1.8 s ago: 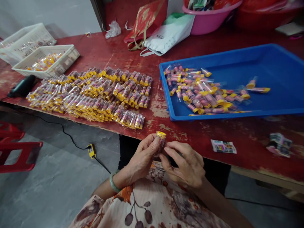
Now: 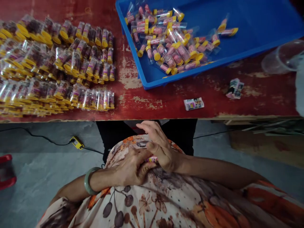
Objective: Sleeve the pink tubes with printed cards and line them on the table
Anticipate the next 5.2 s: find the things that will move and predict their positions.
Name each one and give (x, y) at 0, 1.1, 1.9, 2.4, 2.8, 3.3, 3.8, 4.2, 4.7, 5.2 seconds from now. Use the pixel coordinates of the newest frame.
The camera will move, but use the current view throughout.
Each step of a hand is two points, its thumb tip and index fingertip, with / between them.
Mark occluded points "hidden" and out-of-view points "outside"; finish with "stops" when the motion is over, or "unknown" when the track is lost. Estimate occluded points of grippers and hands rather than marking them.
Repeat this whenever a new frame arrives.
pink tube with yellow cap: (152, 159) (143, 139) (144, 125) (142, 126) (141, 125) (136, 123) (117, 124) (74, 98) stops
left hand: (156, 164)/(160, 159) (146, 137)/(150, 133) (141, 122)/(142, 109) (142, 125)/(141, 120) (139, 124)/(139, 118) (141, 128)/(138, 117) (119, 124)/(121, 116) (78, 104)/(73, 92) (65, 101)/(65, 97) (85, 110)/(85, 105)
right hand: (148, 142)/(135, 125) (153, 138)/(150, 141) (156, 131)/(154, 128) (156, 132)/(153, 132) (153, 131)/(151, 132) (149, 131)/(144, 132) (143, 134)/(138, 135) (147, 128)/(143, 128) (146, 124)/(144, 124) (147, 122)/(143, 124)

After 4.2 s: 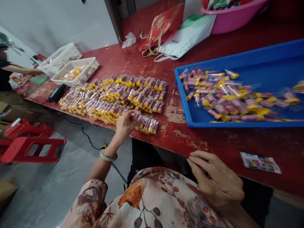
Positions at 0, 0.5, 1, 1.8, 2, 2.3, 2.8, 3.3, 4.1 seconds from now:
stack of printed sleeves: (260, 163) (260, 163) (260, 163) (254, 154) (270, 160) (286, 168) (293, 163) (281, 153) hidden
left hand: (135, 120)/(135, 112) (130, 117)/(130, 114) (138, 126)/(138, 123) (155, 138)/(157, 134) (166, 144)/(167, 141) (234, 160)/(227, 157) (299, 162)/(295, 157) (285, 153)/(288, 151) unknown
right hand: (191, 161)/(189, 159) (191, 157)/(189, 156) (193, 156)/(189, 155) (248, 153)/(265, 151) (259, 158)/(281, 152) (264, 163)/(291, 156) (289, 176)/(297, 169) (273, 167)/(275, 158) outside

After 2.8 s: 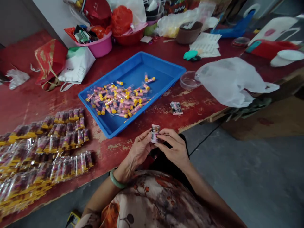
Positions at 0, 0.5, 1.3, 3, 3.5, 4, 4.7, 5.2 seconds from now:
stack of printed sleeves: (155, 133) (151, 131) hidden (155, 136) (146, 140) (134, 132) (117, 179) (78, 205)
single printed sleeve: hidden hidden (164, 140) (161, 125) stops
clear round plastic container: (190, 80) (190, 80) (190, 80) (193, 86) (186, 77) (175, 61) hidden hidden
right hand: (159, 142)/(156, 137) (154, 140)/(150, 136) (173, 140)/(169, 138) (207, 88)/(206, 89) unknown

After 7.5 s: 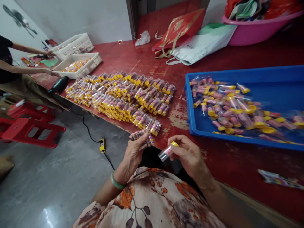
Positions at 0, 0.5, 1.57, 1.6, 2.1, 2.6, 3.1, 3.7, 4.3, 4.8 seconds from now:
stack of printed sleeves: (142, 137) (143, 138) (138, 140) (139, 140) (146, 142) (147, 142) (145, 137) (144, 132) (158, 131) (154, 133)
pink tube with yellow cap: (168, 151) (167, 149) (149, 139) (150, 138) (157, 141) (159, 140) (157, 136) (164, 92) (169, 98) (169, 98)
left hand: (149, 133)/(147, 132) (149, 131)/(148, 131) (146, 135)/(145, 133) (147, 137)/(146, 134) (157, 141)/(154, 138) (161, 142)/(157, 140) (158, 136)/(156, 135) (149, 126)/(151, 127) (169, 132)/(164, 130) (158, 129)/(157, 129)
right hand: (171, 145)/(169, 142) (170, 154)/(177, 151) (157, 147)/(157, 142) (158, 146)/(158, 141) (165, 149)/(161, 144) (167, 151)/(162, 146) (165, 144)/(164, 135) (161, 83)/(163, 85) (209, 113)/(205, 110) (206, 114)/(207, 112)

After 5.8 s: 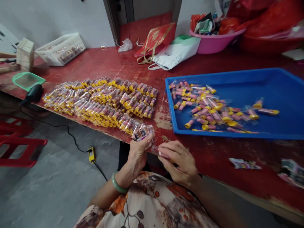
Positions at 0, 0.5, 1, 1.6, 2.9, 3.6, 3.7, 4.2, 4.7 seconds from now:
stack of printed sleeves: (143, 134) (144, 137) (145, 138) (144, 139) (146, 139) (144, 141) (143, 140) (148, 144) (149, 146)
pink tube with yellow cap: (161, 153) (165, 149) (163, 148) (165, 152) (162, 148) (159, 148) (155, 146) (159, 143) (160, 144)
left hand: (154, 135)/(150, 132) (153, 133)/(149, 132) (153, 133)/(151, 132) (154, 136)/(150, 135) (158, 142)/(152, 137) (156, 139)/(153, 138) (151, 137)/(152, 137) (159, 145)/(160, 143) (161, 147)/(161, 145)
right hand: (164, 155)/(158, 151) (166, 152)/(163, 147) (168, 154)/(165, 149) (165, 153)/(161, 150) (164, 148)/(165, 149) (158, 153)/(160, 147) (156, 158)/(156, 148) (165, 151)/(163, 147) (167, 153)/(164, 150)

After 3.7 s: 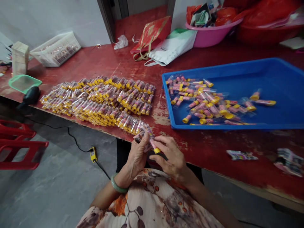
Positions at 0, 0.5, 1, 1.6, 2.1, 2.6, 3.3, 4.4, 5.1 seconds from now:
stack of printed sleeves: (141, 137) (145, 141) (146, 143) (143, 142) (127, 137) (127, 137) (143, 134) (146, 139) (143, 139)
pink tube with yellow cap: (152, 142) (156, 139) (157, 140) (153, 137) (141, 111) hidden hidden hidden hidden
pink tube with yellow cap: hidden hidden hidden hidden hidden hidden (181, 129) (176, 150) (161, 147)
left hand: (148, 133)/(150, 133) (156, 141)/(157, 139) (157, 143)/(159, 141) (153, 141)/(156, 139) (132, 130)/(138, 133) (132, 132)/(134, 133) (150, 133)/(146, 129) (152, 135)/(147, 133) (151, 136)/(150, 133)
right hand: (154, 154)/(153, 144) (162, 147)/(160, 143) (164, 149)/(160, 146) (161, 151)/(159, 143) (139, 108)/(143, 106) (156, 96)/(156, 96) (179, 122)/(178, 122) (180, 150)/(179, 146) (163, 159)/(164, 151)

